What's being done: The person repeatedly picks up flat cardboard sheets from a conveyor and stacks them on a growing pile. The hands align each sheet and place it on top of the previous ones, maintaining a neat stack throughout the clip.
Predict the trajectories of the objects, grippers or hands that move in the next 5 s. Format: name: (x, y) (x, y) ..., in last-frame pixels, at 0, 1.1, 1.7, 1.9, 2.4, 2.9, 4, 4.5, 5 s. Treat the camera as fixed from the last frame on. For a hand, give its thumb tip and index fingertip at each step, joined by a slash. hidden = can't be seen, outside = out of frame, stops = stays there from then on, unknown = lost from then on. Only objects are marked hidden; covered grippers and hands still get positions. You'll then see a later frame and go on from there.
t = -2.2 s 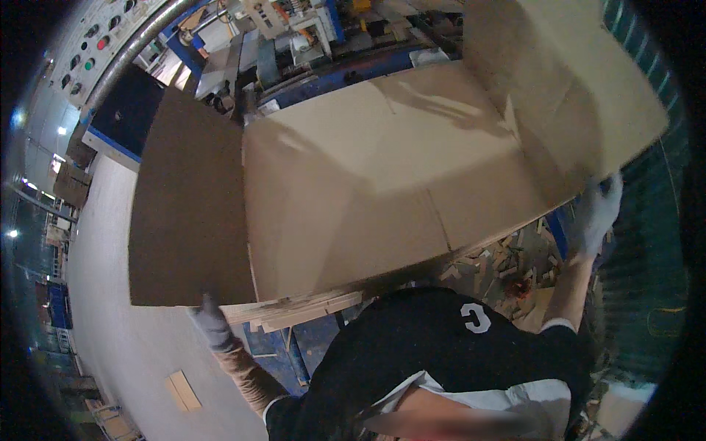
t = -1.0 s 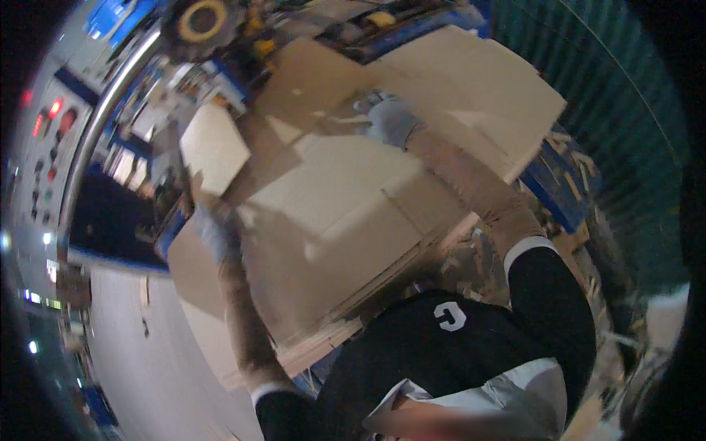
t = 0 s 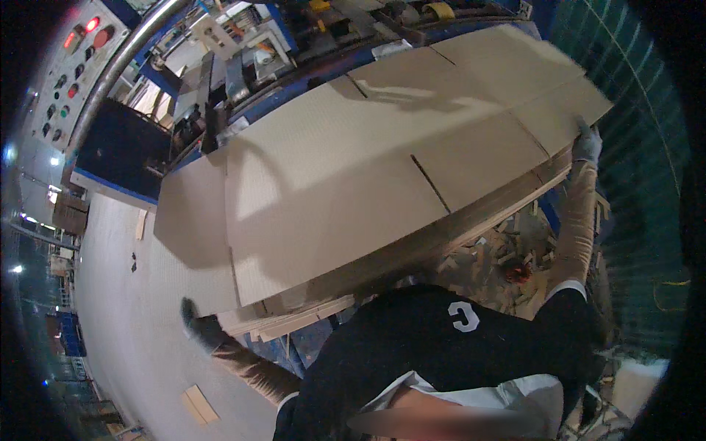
brown cardboard sheet: (370, 160) (351, 161) (345, 157) (344, 157) (312, 100) (295, 43) hidden hidden hidden
brown cardboard sheet: hidden hidden hidden hidden (350, 172) (359, 172) (352, 190) (342, 159) (336, 152)
left hand: (182, 311)/(180, 300) (235, 225)/(230, 217) (241, 206)/(221, 202) (301, 256)/(268, 223) (266, 175)/(242, 148) (203, 300)/(197, 305) (226, 305)/(207, 286) (284, 267)/(288, 237) (237, 210)/(228, 205)
right hand: (581, 117)/(584, 108) (476, 103)/(478, 97) (468, 111)/(469, 95) (479, 185)/(475, 148) (429, 125)/(425, 98) (540, 146)/(555, 138) (474, 241)/(460, 225) (437, 214)/(425, 184) (295, 149)/(307, 159)

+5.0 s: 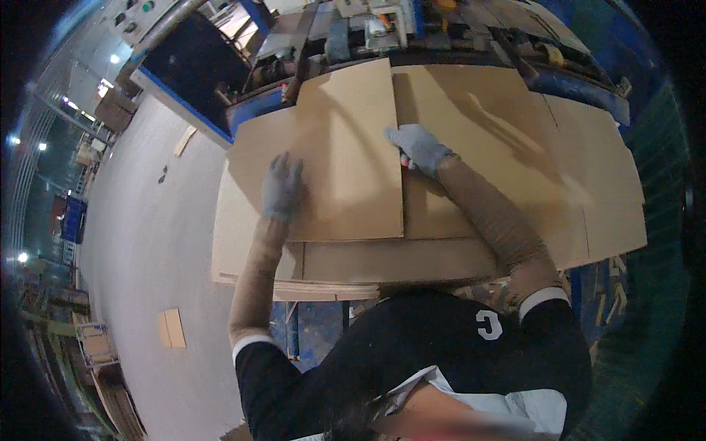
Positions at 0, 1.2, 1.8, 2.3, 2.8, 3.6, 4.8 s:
brown cardboard sheet: (419, 149) (429, 144) (425, 69) hidden hidden hidden hidden
brown cardboard sheet: hidden hidden (455, 178) (469, 170) (461, 176) (428, 203) (438, 53)
left hand: (302, 166)/(293, 157) (352, 231)/(344, 191) (333, 120)/(316, 93) (219, 252)/(205, 258) (200, 255)/(207, 257) (296, 266)/(299, 243) (272, 172)/(248, 160)
right hand: (388, 131)/(394, 145) (524, 240)/(533, 198) (523, 133)/(534, 118) (641, 232)/(636, 228) (637, 217)/(638, 220) (505, 297)/(504, 270) (543, 159)/(562, 152)

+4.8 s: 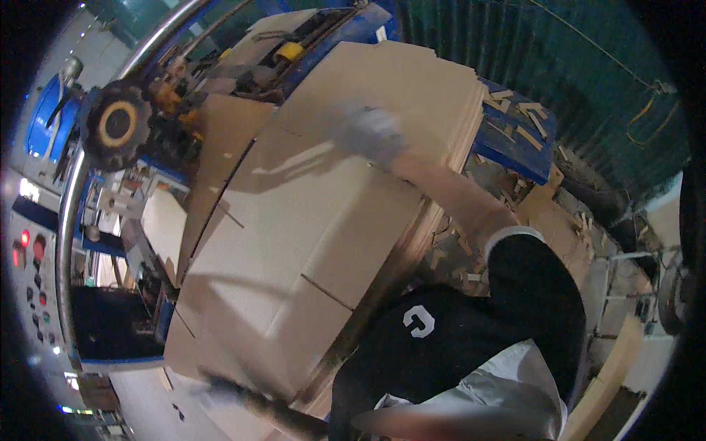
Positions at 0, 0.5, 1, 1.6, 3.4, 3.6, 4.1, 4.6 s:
brown cardboard sheet: (303, 226) (292, 250) (285, 283) (277, 246) hidden hidden hidden hidden
brown cardboard sheet: hidden hidden hidden hidden (282, 285) (293, 266) (257, 228) (202, 181)
left hand: (214, 354)/(196, 361) outside (247, 429)/(237, 422) (286, 367)/(273, 343) (265, 414)/(249, 410) (301, 375)/(290, 351) (271, 329)/(253, 307) (219, 378)/(209, 400)
right hand: (343, 142)/(350, 117) (428, 101)/(442, 86) (451, 134)/(448, 107) (391, 230)/(361, 209) (450, 201)/(433, 180) (430, 256)/(402, 251) (355, 209)/(324, 180) (401, 122)/(402, 98)

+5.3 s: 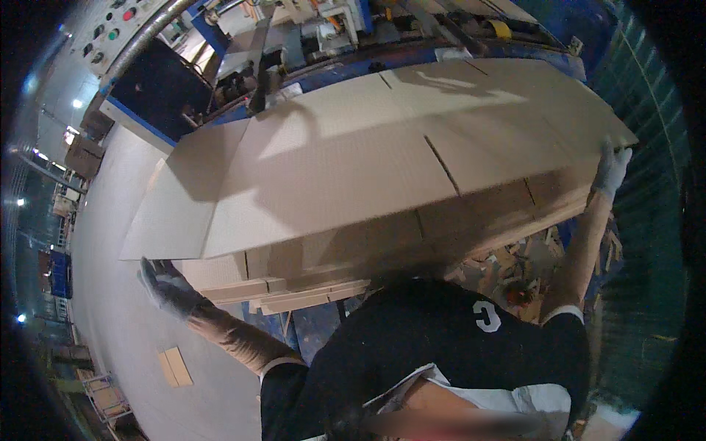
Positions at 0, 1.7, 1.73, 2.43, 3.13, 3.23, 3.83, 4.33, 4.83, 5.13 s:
brown cardboard sheet: (375, 143) (345, 36) (345, 36) hidden hidden hidden hidden hidden hidden hidden
brown cardboard sheet: hidden (358, 170) (358, 169) (345, 165) (393, 159) (393, 148) (358, 62) (290, 32) hidden hidden
brown cardboard sheet: hidden hidden hidden hidden hidden hidden (368, 166) (347, 175) (361, 165) (368, 162)
left hand: (149, 262)/(146, 253) (245, 210)/(225, 201) (232, 229)/(212, 224) (169, 257)/(163, 254) (321, 255)/(333, 227) (316, 242)/(329, 216) (312, 124)/(285, 101) (220, 255)/(208, 282) (202, 254)/(198, 269) (175, 283)/(175, 275)
right hand: (604, 144)/(609, 133) (538, 144)/(538, 135) (557, 150)/(557, 141) (604, 148)/(603, 143) (477, 240)/(471, 216) (474, 227)/(470, 196) (447, 106)/(447, 81) (584, 152)/(592, 150) (604, 160)/(600, 155) (608, 153)/(601, 148)

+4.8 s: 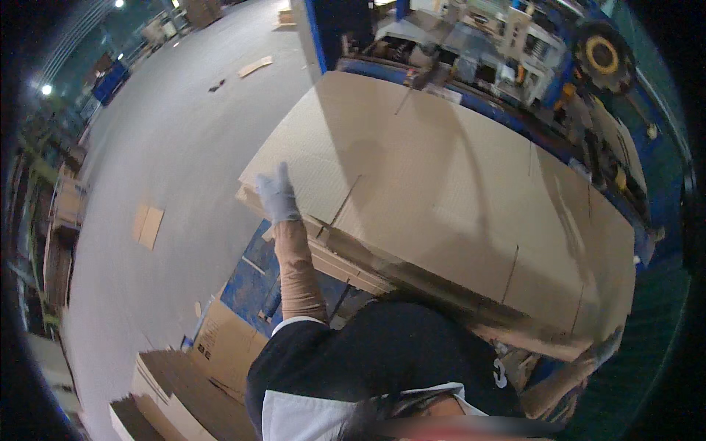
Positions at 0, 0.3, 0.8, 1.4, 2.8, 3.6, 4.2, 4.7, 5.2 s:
brown cardboard sheet: (463, 198) (475, 201) (495, 228) (511, 168) hidden hidden hidden hidden hidden
brown cardboard sheet: hidden hidden hidden (480, 229) (522, 221) (510, 201) (531, 109) hidden hidden
brown cardboard sheet: hidden hidden hidden hidden hidden hidden (484, 206) (484, 211) (505, 198)
left hand: (279, 161)/(260, 170) (229, 164)/(234, 158) (378, 243)/(407, 223) (421, 174)/(443, 147) (278, 168)/(281, 150) (406, 227)/(435, 213) (408, 132)/(388, 95) (239, 154)/(228, 154) (220, 93)/(206, 76)
right hand: (615, 334)/(615, 329) (623, 331)/(620, 324) (514, 339)/(521, 320) (529, 255)/(546, 224) (623, 338)/(630, 332) (527, 295)/(549, 263) (577, 245)/(588, 242) (597, 321)/(609, 312) (620, 329)/(618, 331)

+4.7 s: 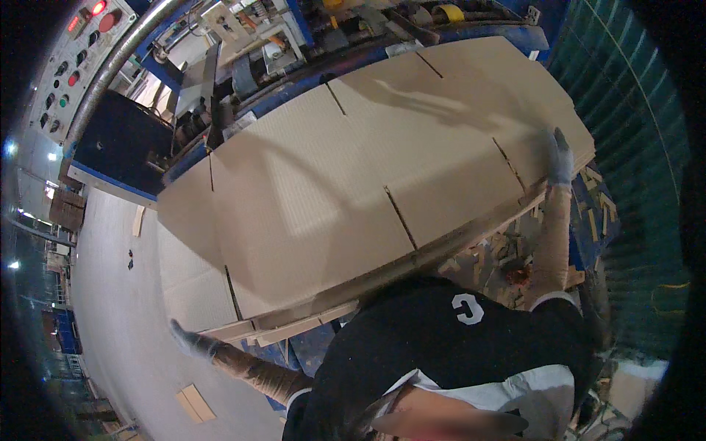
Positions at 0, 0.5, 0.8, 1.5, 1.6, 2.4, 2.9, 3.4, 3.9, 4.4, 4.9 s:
brown cardboard sheet: (353, 176) (335, 167) (351, 176) (367, 178) (365, 177) (320, 83) hidden hidden hidden hidden hidden
brown cardboard sheet: hidden hidden hidden hidden hidden (369, 179) (375, 159) (380, 140) (372, 180) (357, 176) (331, 111)
left hand: (171, 318)/(169, 322) (115, 313)/(101, 306) (166, 297)/(162, 285) (284, 301)/(290, 269) (297, 293)/(305, 264) (254, 160)/(236, 137) (203, 272)/(190, 278) (170, 277)/(162, 275) (166, 313)/(161, 301) (296, 283)/(303, 253) (265, 205)/(264, 176)
right hand: (552, 138)/(555, 121) (579, 125)/(580, 125) (583, 131)/(592, 115) (485, 233)/(467, 222) (484, 236)/(463, 228) (406, 105)/(409, 85) (516, 281)/(520, 279) (551, 213)/(553, 204) (581, 144)/(581, 123) (487, 229)/(468, 216) (442, 152)/(433, 116)

